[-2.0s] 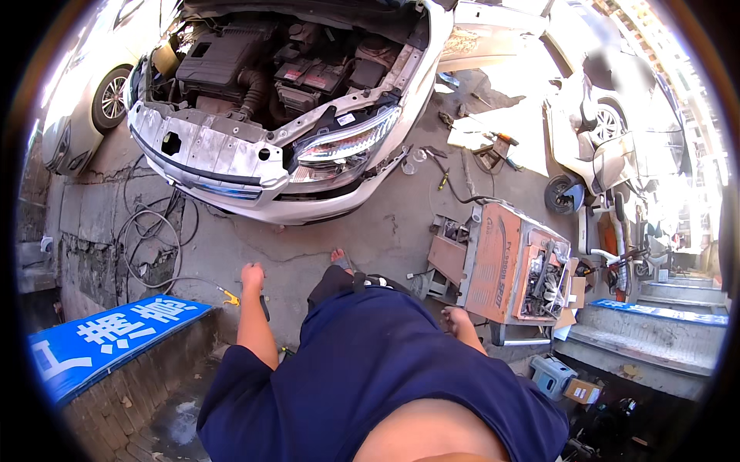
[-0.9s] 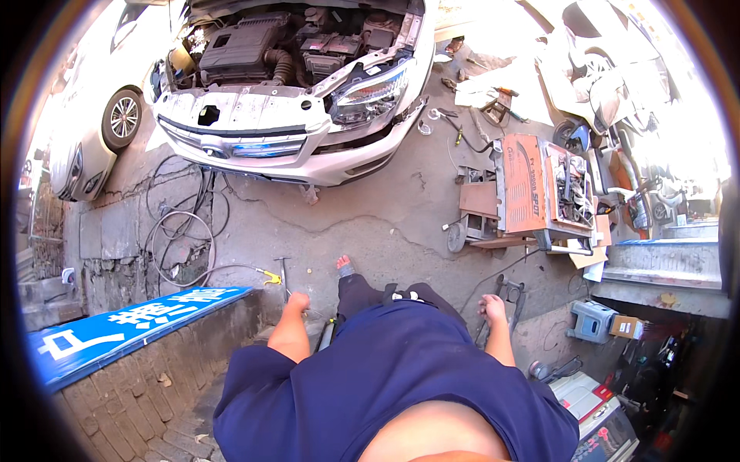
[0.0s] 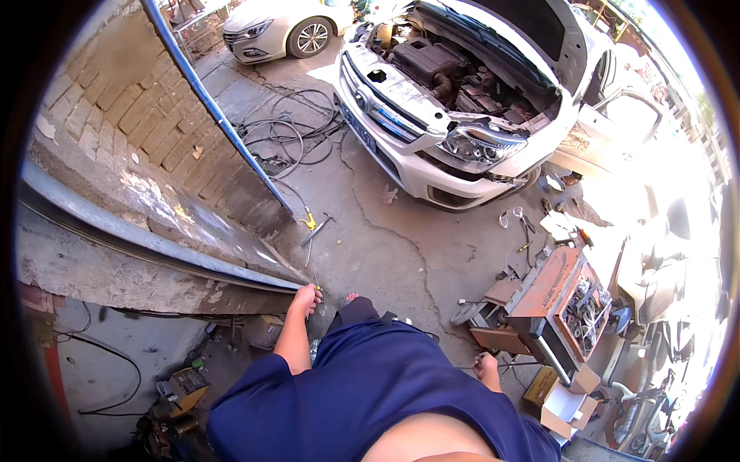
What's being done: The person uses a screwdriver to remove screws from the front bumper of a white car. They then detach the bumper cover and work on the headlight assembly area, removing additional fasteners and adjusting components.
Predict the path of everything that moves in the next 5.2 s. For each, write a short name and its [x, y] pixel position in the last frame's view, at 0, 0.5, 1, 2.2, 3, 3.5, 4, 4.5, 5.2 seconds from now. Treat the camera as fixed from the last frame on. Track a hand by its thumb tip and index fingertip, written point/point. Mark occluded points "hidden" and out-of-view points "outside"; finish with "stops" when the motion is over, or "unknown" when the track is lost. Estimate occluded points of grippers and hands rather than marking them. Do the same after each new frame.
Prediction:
black-handled screwdriver: [314, 296] [298, 307] [283, 317] [287, 310] hidden hidden [285, 335] [285, 335] hidden
left hand: [314, 288]/[320, 297] [304, 339]/[304, 344] [286, 301]/[286, 311] [289, 295]/[290, 303] [288, 305]/[291, 313] [291, 325]/[292, 330] stops
right hand: [481, 354]/[479, 355] [476, 346]/[473, 348] [450, 346]/[448, 347] [441, 363]/[438, 364] [446, 354]/[445, 355] [454, 299]/[453, 301] [456, 307]/[455, 311] stops

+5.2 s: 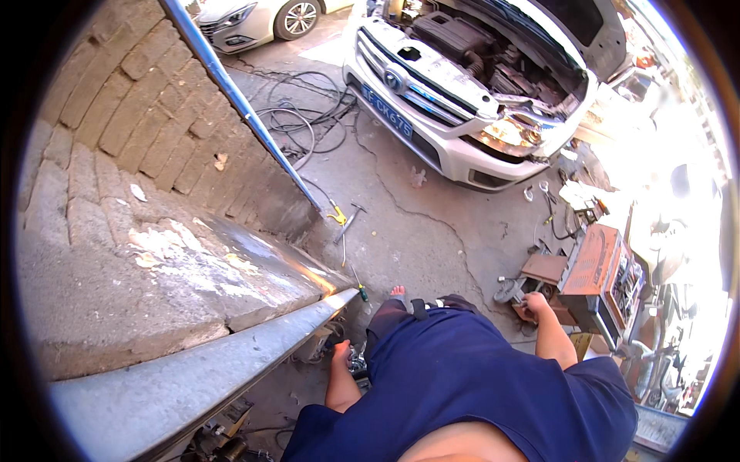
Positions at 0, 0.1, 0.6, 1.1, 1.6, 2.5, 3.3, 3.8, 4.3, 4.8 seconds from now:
black-handled screwdriver: hidden hidden hidden hidden hidden hidden [476, 263] [550, 257] [540, 215] [533, 175]
left hand: [349, 339]/[351, 347] [351, 337]/[352, 345] [354, 339]/[357, 345] [350, 341]/[353, 347] [337, 320]/[337, 327] [344, 347]/[345, 355] [462, 212]/[471, 220] [526, 211]/[543, 221] [516, 193]/[520, 196] [513, 165]/[512, 167]
right hand: [523, 296]/[522, 299] [524, 298]/[523, 300] [528, 284]/[528, 284] [519, 288]/[517, 289] [514, 327]/[512, 330] [523, 320]/[522, 323] [542, 266]/[531, 266] [561, 270]/[553, 258] [553, 224]/[547, 220] [545, 178]/[542, 175]

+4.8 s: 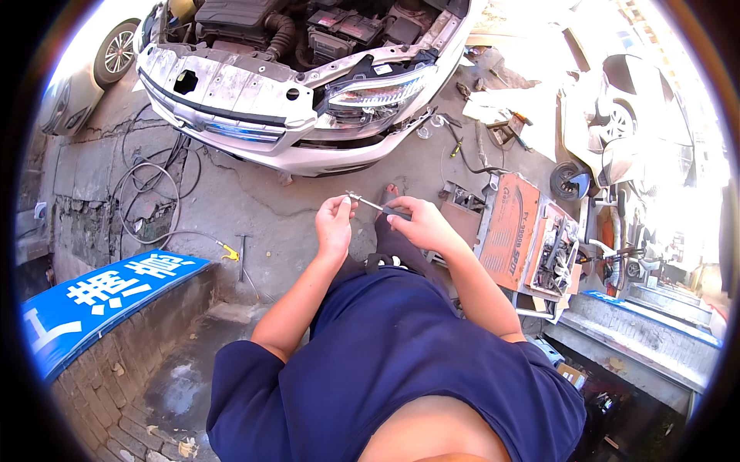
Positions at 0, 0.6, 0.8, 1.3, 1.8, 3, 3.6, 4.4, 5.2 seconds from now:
black-handled screwdriver: [378, 208] [339, 214] [329, 271] [358, 370] [354, 395] [409, 346] [444, 313] [401, 241] [408, 89]
left hand: [347, 199]/[349, 198] [307, 231]/[305, 220] [296, 282]/[297, 269] [327, 376]/[324, 370] [323, 401]/[323, 397] [372, 352]/[368, 350] [416, 322]/[415, 317] [355, 237]/[359, 230] [377, 89]/[376, 89]
right hand: [393, 219]/[392, 206] [354, 216]/[348, 210] [340, 273]/[337, 260] [381, 370]/[366, 361] [370, 387]/[363, 381] [435, 336]/[425, 327] [466, 301]/[456, 299] [434, 232]/[426, 242] [424, 95]/[420, 90]

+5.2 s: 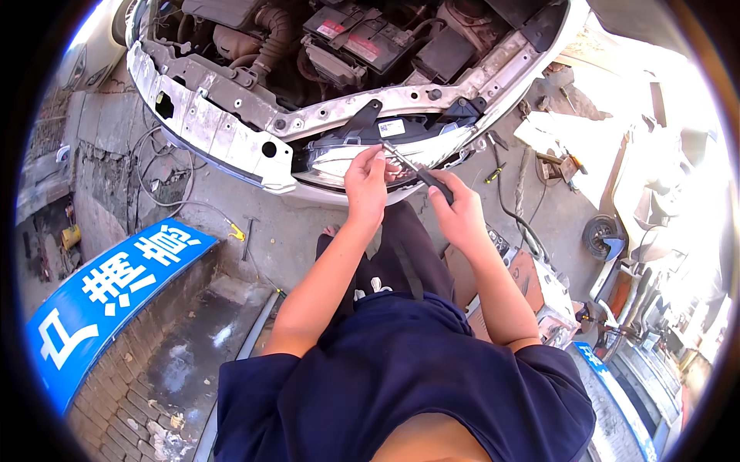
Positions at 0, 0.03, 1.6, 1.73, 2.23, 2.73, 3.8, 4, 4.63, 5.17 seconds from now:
black-handled screwdriver: [417, 171] [418, 164] [407, 97] [412, 93] [428, 101] [416, 98] [414, 92] [413, 92] [417, 87] [402, 90]
left hand: [377, 158]/[379, 152] [380, 151]/[382, 145] [402, 93]/[416, 91] [404, 93]/[419, 93] [405, 91]/[421, 96] [399, 92]/[417, 94] [398, 93]/[417, 91] [400, 91]/[423, 92] [402, 87]/[424, 82] [403, 79]/[412, 73]
right hand: [432, 196]/[432, 180] [434, 185]/[433, 169] [419, 101]/[400, 86] [411, 94]/[413, 87] [416, 95]/[423, 108] [412, 99]/[405, 93] [414, 96]/[417, 89] [400, 76]/[386, 76] [402, 80]/[424, 84] [394, 80]/[400, 72]

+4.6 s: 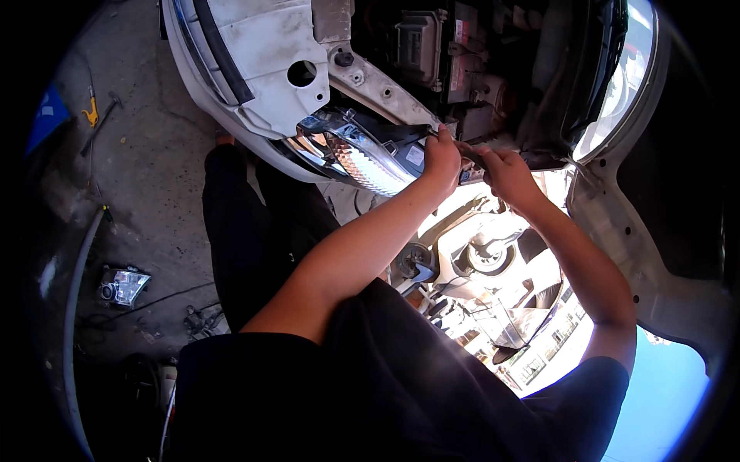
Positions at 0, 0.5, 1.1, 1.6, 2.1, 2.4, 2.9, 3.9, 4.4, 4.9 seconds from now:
left hand: [442, 125]/[459, 139] [468, 139]/[477, 143] [465, 136]/[473, 144] [463, 142]/[468, 144] [456, 140]/[463, 145] [460, 145]/[462, 148] [455, 139]/[463, 144] stops
right hand: [479, 152]/[478, 161] [478, 150]/[483, 146] [476, 162]/[486, 150] [476, 167]/[489, 163] [467, 162]/[477, 152] [479, 153]/[479, 151] [467, 161]/[467, 169] [472, 161]/[476, 158] [476, 151]/[471, 162] [467, 157]/[476, 157]

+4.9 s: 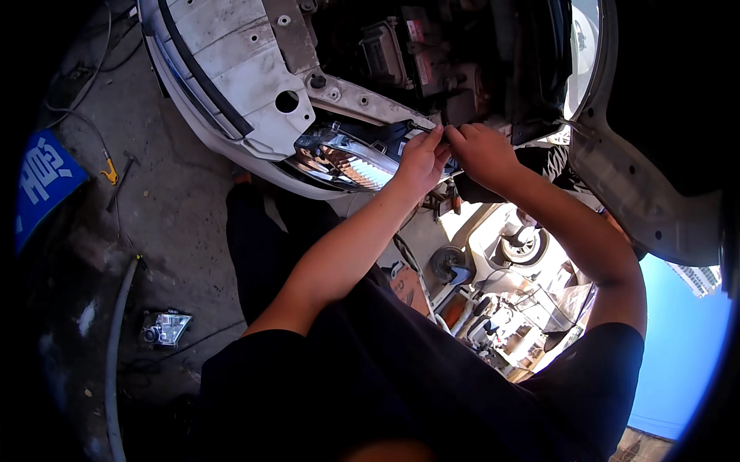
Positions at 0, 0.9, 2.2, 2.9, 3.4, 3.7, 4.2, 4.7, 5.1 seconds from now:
black-handled screwdriver: [443, 134] [444, 132] [430, 123] [414, 83] [417, 86] [436, 94] [449, 142] [462, 205] [427, 196]
metal T-handle socket wrench: hidden hidden hidden [430, 361] [425, 359] [412, 350] [458, 374] [451, 305] [484, 240]
left hand: [438, 128]/[444, 130] [438, 126]/[444, 132] [445, 105]/[430, 117] [409, 77]/[415, 73] [418, 85]/[420, 73] [438, 97]/[441, 86] [440, 84]/[421, 93] [461, 204]/[492, 200] [429, 200]/[429, 190]
right hand: [450, 139]/[460, 137] [453, 145]/[461, 136] [440, 220]/[433, 215] [401, 264]/[395, 261] [420, 360]/[419, 360] [404, 356]/[402, 357] [448, 375]/[447, 373] [449, 298]/[434, 276] [523, 220]/[470, 236]

